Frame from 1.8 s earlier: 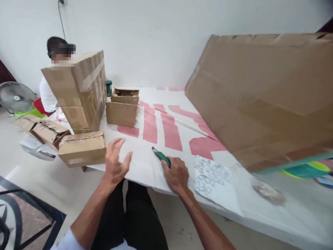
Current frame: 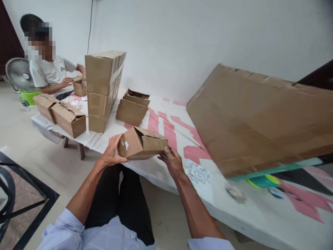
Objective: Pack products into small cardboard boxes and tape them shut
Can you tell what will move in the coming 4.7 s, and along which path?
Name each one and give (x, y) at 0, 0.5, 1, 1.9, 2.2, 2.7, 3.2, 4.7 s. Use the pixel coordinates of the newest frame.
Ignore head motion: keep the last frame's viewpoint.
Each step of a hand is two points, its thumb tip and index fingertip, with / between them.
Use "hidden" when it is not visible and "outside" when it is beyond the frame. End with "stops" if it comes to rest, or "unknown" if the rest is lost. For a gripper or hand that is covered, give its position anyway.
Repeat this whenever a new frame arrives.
small cardboard box with notched flaps: (142, 144) (144, 144) (145, 144) (147, 145) (149, 146) (150, 147) (149, 146) (130, 138)
left hand: (126, 160)/(125, 133) (133, 160)/(131, 133) (140, 163)/(138, 135) (142, 164)/(141, 136) (143, 164)/(142, 136) (144, 164)/(145, 136) (143, 164)/(143, 136) (123, 147)/(113, 128)
right hand: (164, 147)/(162, 146) (176, 141)/(176, 136) (144, 143)/(144, 145) (146, 144)/(145, 148) (148, 144)/(147, 146) (150, 142)/(148, 146) (150, 145)/(148, 149) (203, 173)/(200, 175)

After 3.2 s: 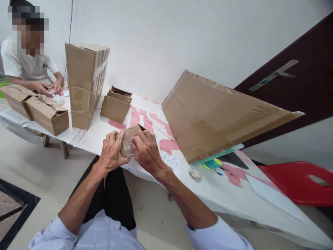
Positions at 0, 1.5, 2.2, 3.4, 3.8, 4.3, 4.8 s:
small cardboard box with notched flaps: (131, 141) (115, 134) (113, 135) (115, 141) stops
left hand: (126, 158)/(125, 132) (107, 143)/(97, 125) (102, 144)/(94, 126) (99, 150)/(100, 128) (99, 151)/(99, 126) (96, 142)/(99, 127) (106, 143)/(105, 127)
right hand: (132, 140)/(130, 144) (174, 162)/(172, 164) (175, 164)/(173, 164) (146, 141)/(143, 140) (131, 145)/(131, 142) (125, 156)/(126, 154) (117, 131)/(115, 124)

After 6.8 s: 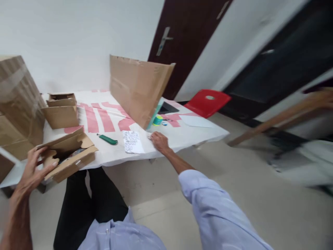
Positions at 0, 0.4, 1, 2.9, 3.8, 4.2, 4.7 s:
crumpled ball of clear tape: (150, 136) (150, 139) (146, 142) (148, 131) (72, 214) (61, 230) (61, 237)
left hand: (58, 161)/(50, 149) (51, 183)/(49, 153) (57, 173)/(51, 158) (52, 162)/(40, 159) (91, 213)/(86, 193) (84, 219)/(81, 197) (84, 220)/(83, 202)
right hand: (152, 137)/(152, 141) (153, 138)/(152, 138) (79, 157)/(72, 158) (148, 131)/(150, 135) (89, 205)/(88, 211) (83, 214)/(83, 218) (83, 218)/(81, 219)

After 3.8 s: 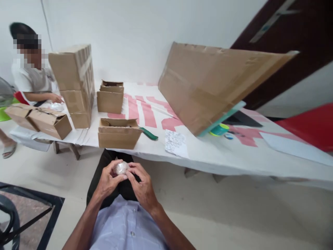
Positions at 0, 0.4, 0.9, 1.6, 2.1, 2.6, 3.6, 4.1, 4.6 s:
crumpled ball of clear tape: (122, 168) (114, 174) (114, 176) (121, 177) (123, 175) (120, 176) (134, 165) (148, 167) (208, 138)
left hand: (128, 177)/(124, 163) (121, 179)/(120, 164) (121, 180)/(121, 168) (124, 183)/(121, 170) (126, 184)/(124, 168) (125, 183)/(121, 167) (133, 167)/(130, 157) (142, 169)/(136, 155) (126, 166)/(120, 155)
right hand: (128, 171)/(126, 175) (122, 176)/(120, 179) (123, 178)/(119, 178) (125, 175)/(130, 176) (129, 174)/(130, 174) (125, 170)/(123, 170) (126, 173)/(129, 155) (143, 172)/(144, 156) (201, 136)/(204, 138)

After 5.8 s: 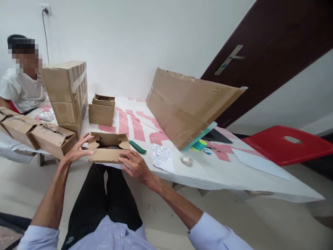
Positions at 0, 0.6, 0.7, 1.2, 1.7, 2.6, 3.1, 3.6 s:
small cardboard box with notched flaps: (109, 149) (112, 158) (113, 158) (124, 158) (141, 161) (170, 170) (173, 174) (170, 174)
blue snack packet: hidden (111, 159) (111, 159) (119, 159) (132, 164) (157, 172) stops
left hand: (94, 153)/(95, 138) (100, 173)/(97, 141) (100, 174)/(98, 141) (110, 173)/(106, 142) (129, 179)/(124, 143) (156, 190)/(151, 148) (157, 195)/(150, 151) (157, 196)/(149, 151)
right hand: (121, 163)/(116, 162) (120, 158)/(115, 148) (120, 157)/(115, 146) (122, 161)/(119, 160) unknown

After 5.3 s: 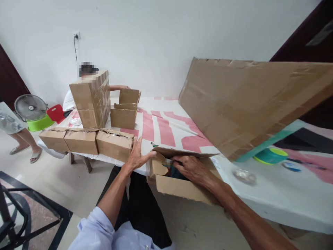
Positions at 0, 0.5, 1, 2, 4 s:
small cardboard box with notched flaps: (185, 176) (170, 167) (166, 164) (159, 156) (152, 144)
blue snack packet: (176, 172) (161, 161) (158, 160) (153, 153) hidden
small closed cardboard box: (115, 144) (111, 143) (111, 143) (109, 140) (109, 140)
left hand: (156, 154)/(141, 137) (148, 151)/(140, 136) (146, 150)/(140, 137) (144, 164)/(135, 135) (125, 136)/(125, 134)
right hand: (174, 162)/(169, 165) (160, 155)/(156, 158) (157, 153)/(153, 155) (157, 145)/(153, 148) unknown

